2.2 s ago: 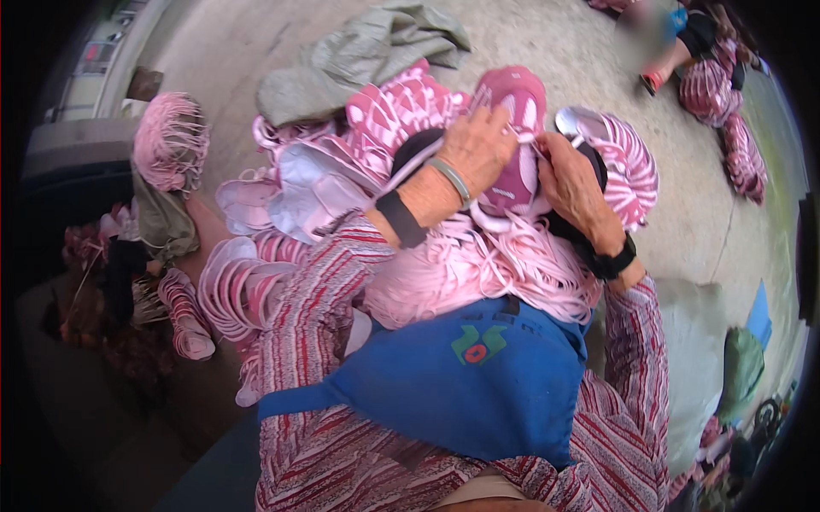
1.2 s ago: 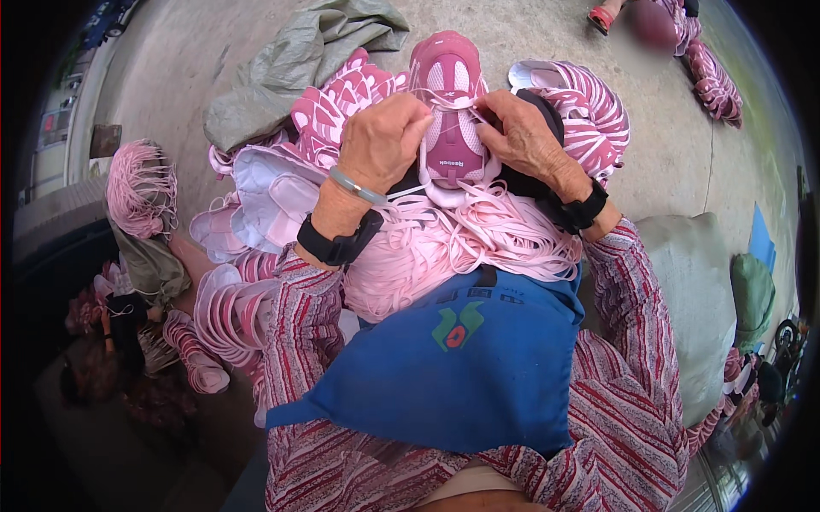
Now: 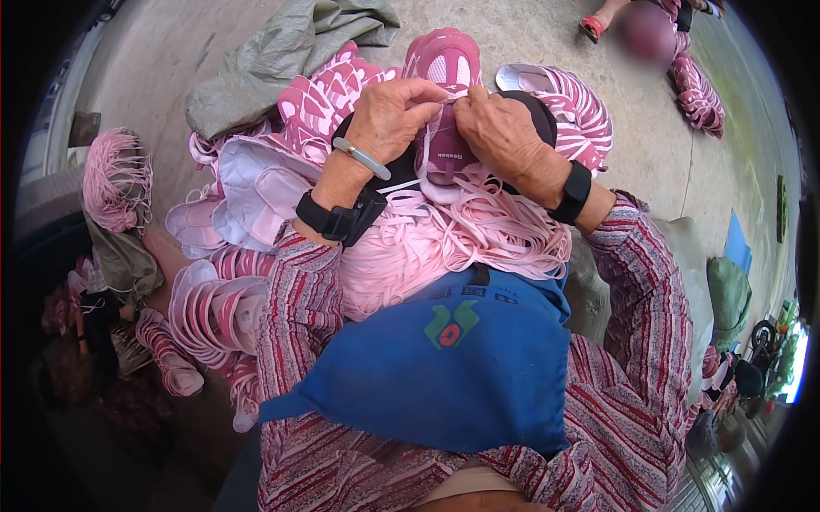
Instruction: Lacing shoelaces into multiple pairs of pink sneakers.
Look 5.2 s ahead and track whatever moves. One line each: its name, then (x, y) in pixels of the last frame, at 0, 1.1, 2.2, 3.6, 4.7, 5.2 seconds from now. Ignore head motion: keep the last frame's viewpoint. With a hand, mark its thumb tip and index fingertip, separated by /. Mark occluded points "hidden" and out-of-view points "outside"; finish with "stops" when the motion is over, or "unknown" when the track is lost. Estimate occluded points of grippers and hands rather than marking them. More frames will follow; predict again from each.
light pink shoelace: (451, 97) (449, 121) (458, 154) (437, 132) (445, 134) (466, 143)
left hand: (438, 107)/(438, 100) (464, 174)/(478, 183) (456, 129)/(488, 143) (433, 170)/(426, 204) (461, 196)/(457, 228) (528, 229)/(502, 260)
right hand: (471, 122)/(473, 117) (532, 221)/(531, 243) (473, 290)/(464, 289) (464, 110)/(468, 104) (477, 120)/(480, 110) (480, 154)/(453, 156)

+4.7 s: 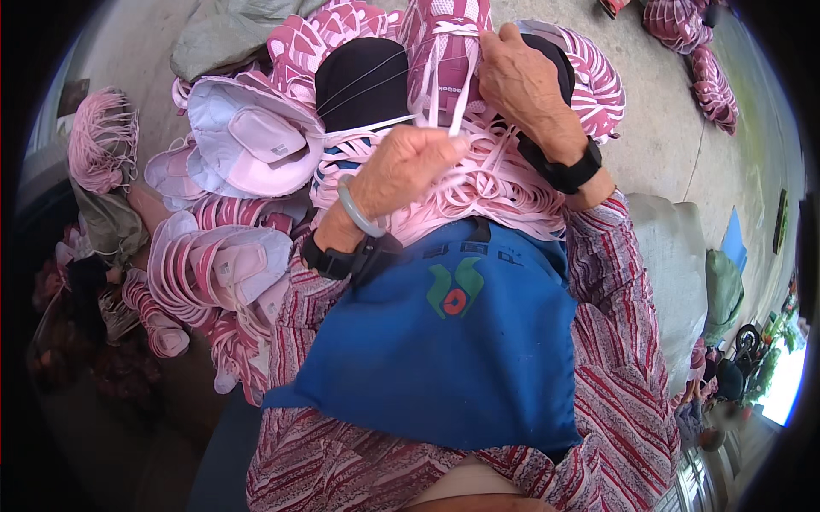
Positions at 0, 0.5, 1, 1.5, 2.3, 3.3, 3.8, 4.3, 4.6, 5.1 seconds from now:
light pink shoelace: (451, 70) (476, 79) (469, 68) (460, 65) (455, 58) (455, 42) stops
left hand: (466, 137)/(459, 173) (544, 180)/(509, 214) (465, 107)/(472, 115) (459, 90)/(459, 105) (459, 103)/(450, 129) (136, 191)/(147, 187) (94, 292)/(92, 281) (306, 92)/(322, 82) (404, 70)/(406, 67) (414, 52)/(407, 55)
right hand: (487, 61)/(492, 51) (492, 93)/(459, 94) (492, 105)/(482, 103) (472, 124)/(471, 110) (492, 35)/(498, 36) (576, 66)/(562, 72) (599, 57)/(591, 58) (559, 103)/(542, 83) (531, 110)/(523, 97) (573, 113)/(574, 112)

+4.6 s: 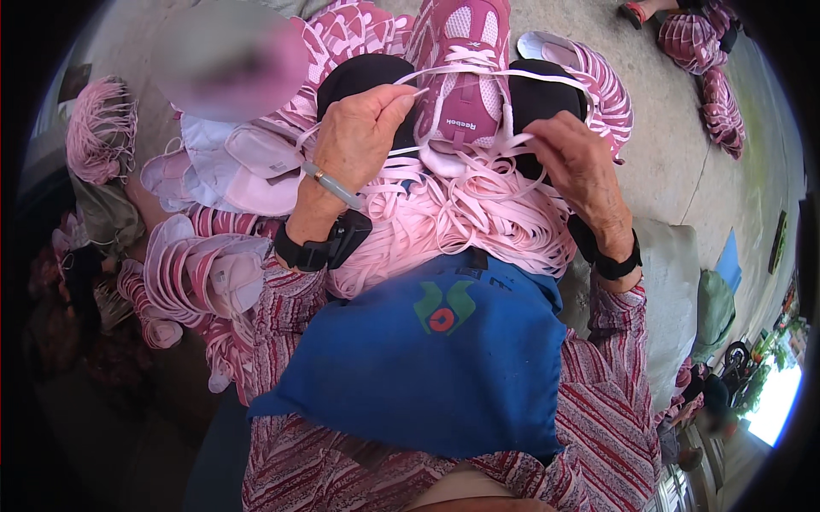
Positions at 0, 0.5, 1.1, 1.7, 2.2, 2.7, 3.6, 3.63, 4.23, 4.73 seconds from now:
left hand: (409, 94)/(411, 88) (421, 74)/(414, 75) (425, 62)/(421, 55) (440, 52)/(430, 53) (435, 56)/(429, 55) (433, 61)/(426, 55) (453, 80)/(437, 68) (455, 86)/(436, 70) (416, 83)/(432, 62) (443, 70)/(447, 65)
right hand: (539, 145)/(531, 129) (581, 145)/(582, 144) (551, 167)/(539, 151) (543, 138)/(543, 129) (535, 134)/(533, 125) (534, 129)/(533, 122) (534, 102)/(536, 101) (532, 103)/(535, 102) (507, 84)/(509, 77) (500, 72)/(503, 72)

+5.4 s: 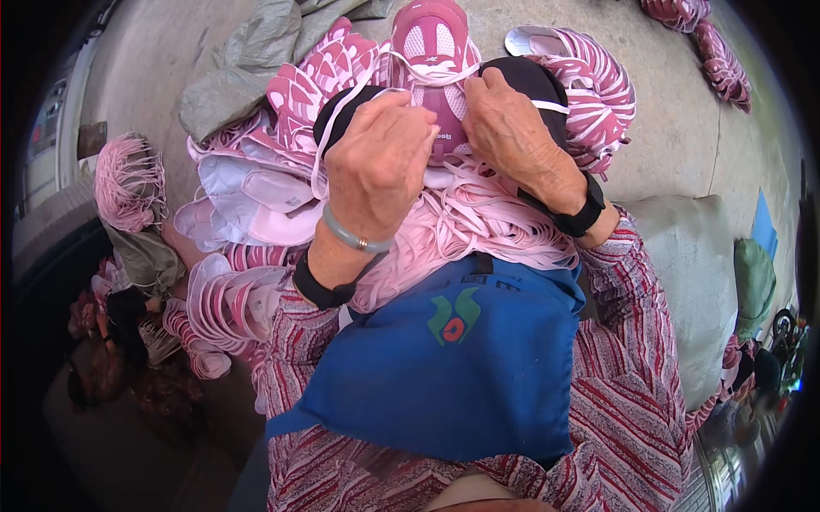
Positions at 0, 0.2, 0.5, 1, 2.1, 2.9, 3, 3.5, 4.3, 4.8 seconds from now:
light pink shoelace: (436, 77) (435, 76) (444, 76) (449, 69) (437, 137) (447, 115) (452, 109) (460, 112) (448, 121) (454, 112)
left hand: (432, 125)/(427, 127) (458, 132)/(446, 134) (459, 104)/(450, 97) (459, 92)/(453, 92) (471, 188)/(497, 211) (413, 100)/(405, 92) (423, 93)/(417, 84) (421, 87)/(426, 98) (398, 191)/(405, 188) (427, 147)/(437, 163)
right hand: (474, 115)/(477, 97) (487, 104)/(477, 89) (487, 102)/(474, 89) (481, 101)/(474, 79) (580, 224)/(552, 227) (469, 180)/(465, 183) (473, 175)/(473, 179) (490, 173)/(482, 189) (468, 187)/(469, 177) (506, 172)/(485, 158)

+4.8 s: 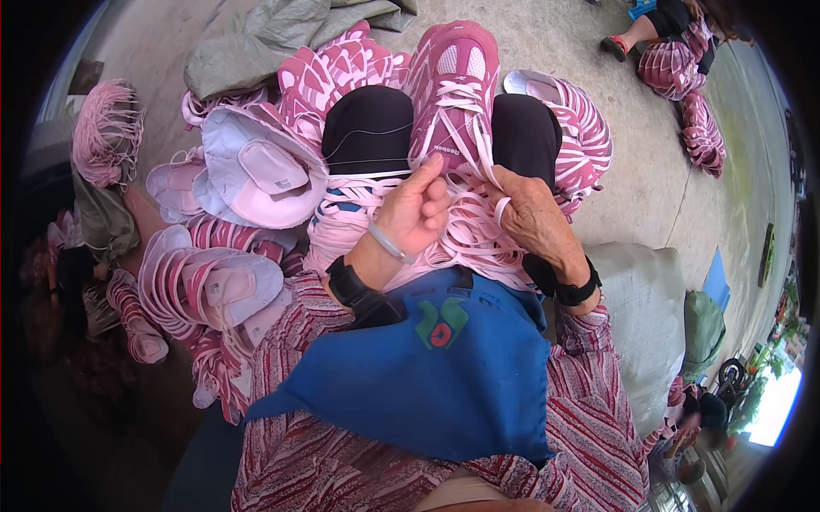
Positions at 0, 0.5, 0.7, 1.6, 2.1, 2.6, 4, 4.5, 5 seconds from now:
light pink shoelace: (466, 131) (469, 139) (462, 145) (447, 139) (448, 127) (450, 141) (452, 153) (464, 142) (456, 124)
left hand: (433, 157)/(440, 173) (456, 170)/(468, 171) (448, 172)/(469, 175) (458, 206)/(462, 231) (432, 189)/(434, 165) (456, 212)/(452, 223) (480, 238)/(462, 249) (506, 241)/(494, 260) (211, 210)/(230, 193)
right hand: (501, 193)/(485, 177) (475, 209)/(470, 197) (462, 233)/(454, 208) (472, 134)/(460, 106) (475, 124)/(464, 98) (479, 168)/(475, 145) (477, 130)/(446, 103) (480, 167)/(451, 168) (567, 149)/(559, 157)

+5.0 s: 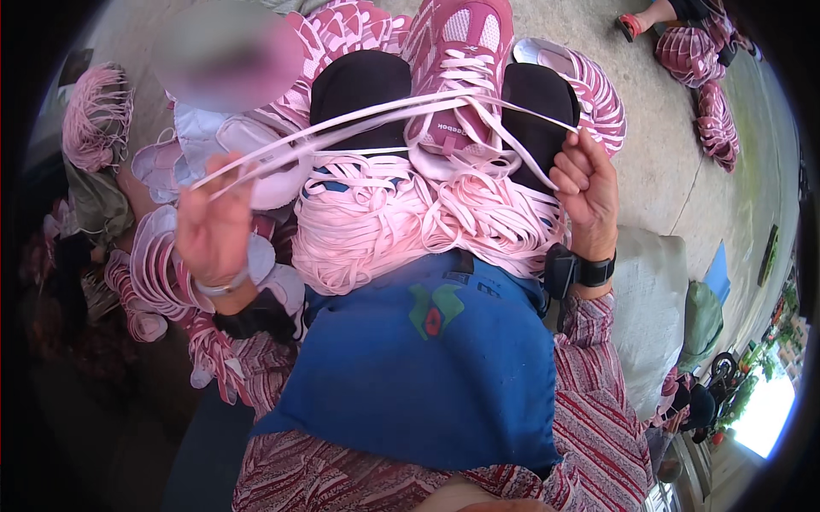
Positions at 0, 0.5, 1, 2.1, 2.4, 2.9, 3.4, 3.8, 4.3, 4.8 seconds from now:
light pink shoelace: (461, 96) (466, 92) (459, 95) (464, 83) (463, 82) (472, 83) (474, 84) (473, 82) (466, 77) (473, 79)
left hand: (188, 199)/(206, 179) (96, 287)/(95, 278) (288, 99)/(305, 78) (388, 108)/(396, 99) (407, 91)/(408, 82) (424, 74)/(421, 70) (436, 79)/(430, 76) (447, 88)/(437, 72) (424, 88)/(427, 73) (432, 84)/(445, 78)
right hand: (586, 130)/(576, 139) (613, 116)/(604, 108) (547, 103)/(539, 86) (570, 129)/(567, 114) (526, 159)/(523, 138) (558, 138)/(558, 127) (525, 143)/(524, 135) (527, 114)/(529, 108) (512, 101)/(517, 98) (514, 98)/(520, 96)

